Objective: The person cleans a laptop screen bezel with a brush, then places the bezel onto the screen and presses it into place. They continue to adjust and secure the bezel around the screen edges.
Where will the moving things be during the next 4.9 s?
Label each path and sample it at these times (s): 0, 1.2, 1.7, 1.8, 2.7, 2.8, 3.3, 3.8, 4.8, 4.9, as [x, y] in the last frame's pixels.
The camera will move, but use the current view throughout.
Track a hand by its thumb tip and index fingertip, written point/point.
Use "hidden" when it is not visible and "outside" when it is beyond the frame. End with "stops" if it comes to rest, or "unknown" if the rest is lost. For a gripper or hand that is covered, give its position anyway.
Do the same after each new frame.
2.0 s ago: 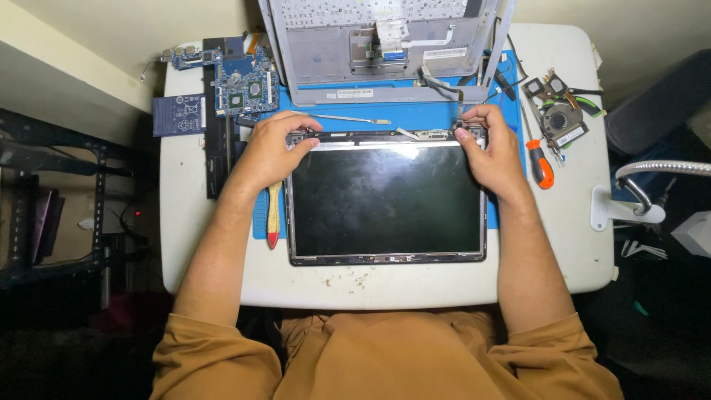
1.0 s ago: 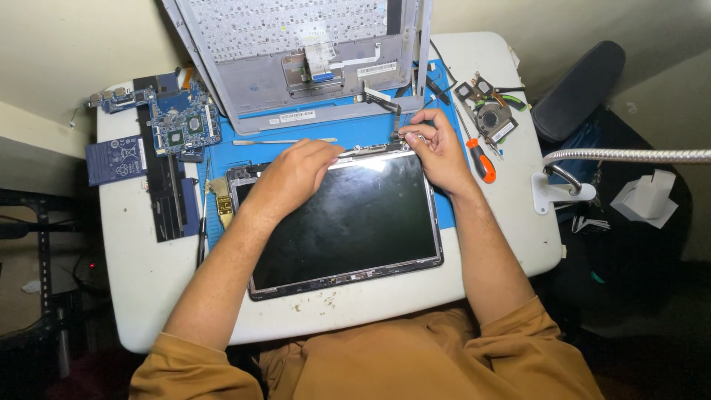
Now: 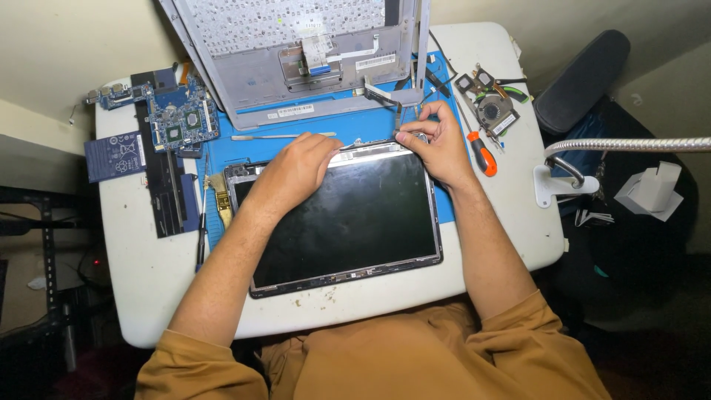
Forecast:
wooden paintbrush with red tip: [224, 209] [224, 209] [224, 209] [224, 209] [224, 209] [224, 209] [224, 209] [226, 218] [265, 188] [240, 175]
left hand: [334, 151]/[340, 150] [264, 153]/[272, 152] [266, 157]/[271, 153] [266, 159]/[271, 152] [252, 163]/[265, 146] [250, 158]/[261, 145] [250, 162]/[248, 146] [238, 242]/[228, 243] [287, 184]/[287, 185] [267, 173]/[268, 175]
right hand: [396, 136]/[420, 117] [405, 128]/[431, 116] [402, 136]/[429, 117] [402, 137]/[430, 117] [402, 142]/[421, 130] [400, 145]/[419, 129] [400, 144]/[415, 128] [385, 166]/[385, 149] stops

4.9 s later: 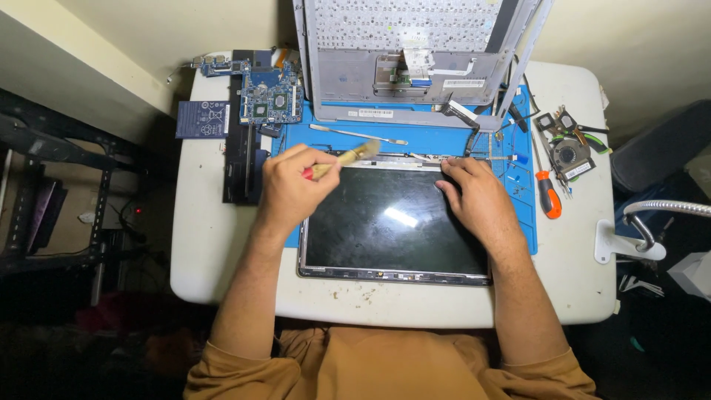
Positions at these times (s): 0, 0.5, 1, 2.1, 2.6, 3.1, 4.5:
wooden paintbrush with red tip: [341, 160] [327, 156] [320, 158] [262, 157] [286, 121] [287, 121] [296, 210]
gray plastic screen bezel: [418, 47] [418, 47] [425, 45] [446, 80] [421, 65] [428, 78] [385, 208]
left hand: [334, 164]/[335, 166] [311, 162]/[300, 157] [300, 159]/[293, 157] [316, 149]/[266, 109] [313, 101]/[307, 113] [311, 97]/[309, 113] [321, 215]/[304, 205]
right hand: [440, 183]/[441, 167] [472, 147]/[480, 154] [519, 75]/[518, 67] [555, 73]/[552, 73] [536, 94]/[551, 110] [463, 109]/[471, 90] [483, 247]/[499, 235]

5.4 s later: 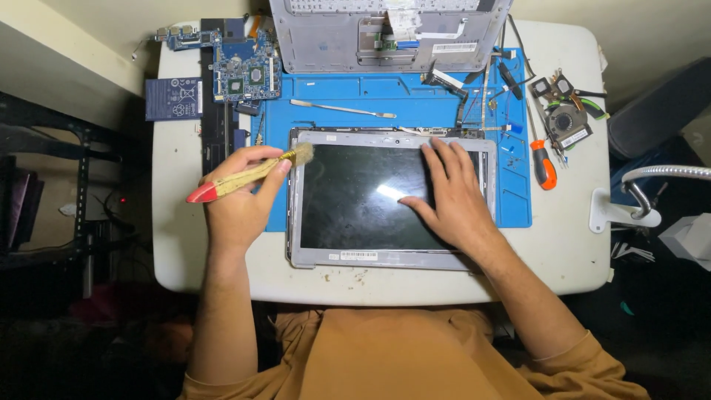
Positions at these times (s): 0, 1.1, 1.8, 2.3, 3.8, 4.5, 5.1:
wooden paintbrush with red tip: [251, 174] [343, 127] [319, 129] [272, 116] [275, 216] [312, 252] [273, 261]
left hand: [284, 162]/[280, 151] [369, 132]/[360, 123] [330, 139]/[318, 146] [290, 120]/[274, 130] [290, 225]/[287, 229] [332, 259]/[326, 259] [286, 266]/[272, 274]
right hand: [402, 199]/[425, 146] [403, 186]/[407, 149] [403, 184]/[405, 151] [400, 183]/[402, 151] [401, 178]/[401, 145] [396, 179]/[400, 148] [394, 180]/[396, 148]

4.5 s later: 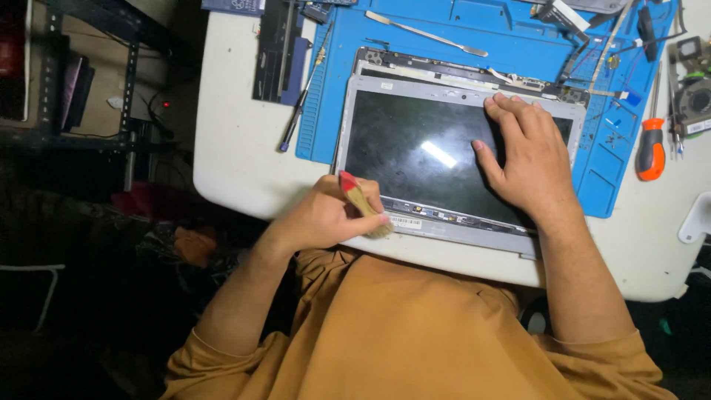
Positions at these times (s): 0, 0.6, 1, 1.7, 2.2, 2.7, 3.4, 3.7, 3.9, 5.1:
wooden paintbrush with red tip: [364, 204] [320, 205] [308, 189] [436, 95] [615, 111] [625, 78] [623, 118] [617, 88] [616, 159] [597, 227]
gray plastic screen bezel: [453, 164] [451, 165] [449, 166] [477, 173] [469, 174] [474, 174] [475, 175] [482, 169] [480, 167] [458, 155]
left hand: [385, 217]/[378, 216] [332, 214]/[316, 219] [326, 193]/[318, 201] [466, 108]/[459, 96] [631, 134]/[630, 119] [638, 93]/[620, 90] [619, 152]/[618, 144] [636, 117]/[626, 103] [627, 183]/[624, 171] [584, 247]/[574, 237]
right hand: [473, 142]/[488, 105] [470, 142]/[483, 105] [469, 142]/[484, 104] [550, 212]/[596, 181] [543, 221]/[580, 193] [545, 222]/[581, 194] [550, 223]/[589, 195] [617, 216]/[635, 186] [644, 171]/[632, 145] [576, 189]/[596, 123]

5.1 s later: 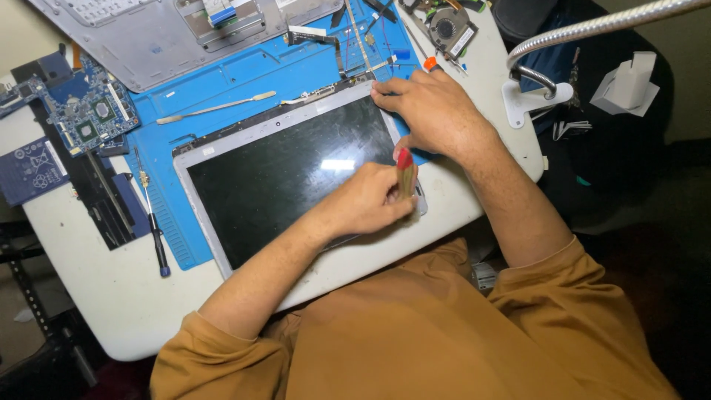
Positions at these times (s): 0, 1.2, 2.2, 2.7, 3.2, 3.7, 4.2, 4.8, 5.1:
wooden paintbrush with red tip: [407, 181] [236, 238] [108, 286] [84, 241] [112, 169] [100, 163] [115, 161] [258, 93] [273, 87]
gray plastic screen bezel: [300, 183] [285, 179] [271, 180] stops
left hand: [410, 201]/[397, 200] [238, 258]/[214, 264] [122, 284]/[102, 301] [92, 219]/[85, 250] [139, 153]/[133, 164] [106, 162]/[105, 175] [138, 153]/[130, 160] [283, 94]/[272, 96] [288, 104]/[276, 106]
right hand: [401, 149]/[374, 96] [374, 154]/[350, 93] [356, 156]/[336, 98] [356, 157]/[336, 99] stops

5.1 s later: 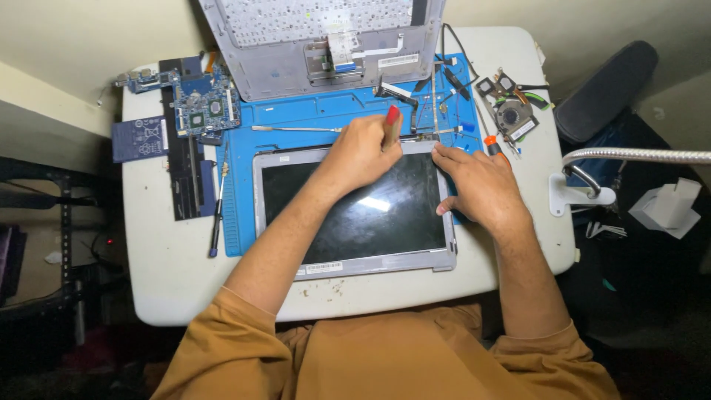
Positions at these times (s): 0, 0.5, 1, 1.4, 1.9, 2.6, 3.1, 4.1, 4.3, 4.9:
wooden paintbrush with red tip: [391, 131] [410, 131] [425, 142] [425, 134] [430, 156] [463, 226] [455, 232] [333, 249] [262, 232] [222, 233]
gray plastic screen bezel: [353, 210] [351, 208] [351, 208] [351, 209] [353, 208] [358, 208] [356, 214] [346, 213] [342, 215] [325, 227]
left hand: [398, 148]/[387, 147] [421, 146]/[412, 145] [439, 160]/[435, 156] [441, 144]/[435, 143] [445, 170]/[436, 164] [474, 246]/[462, 240] [469, 251]/[456, 244] [337, 268]/[331, 266] [257, 256]/[281, 252] [237, 238]/[222, 235]
right hand: [439, 213]/[434, 158] [441, 212]/[440, 145] [438, 214]/[445, 137] [443, 213]/[447, 145] [452, 175]/[447, 143] [454, 163]/[444, 150] [449, 167]/[442, 153] [438, 174]/[429, 148] [433, 176]/[423, 139] [344, 170]/[345, 159]

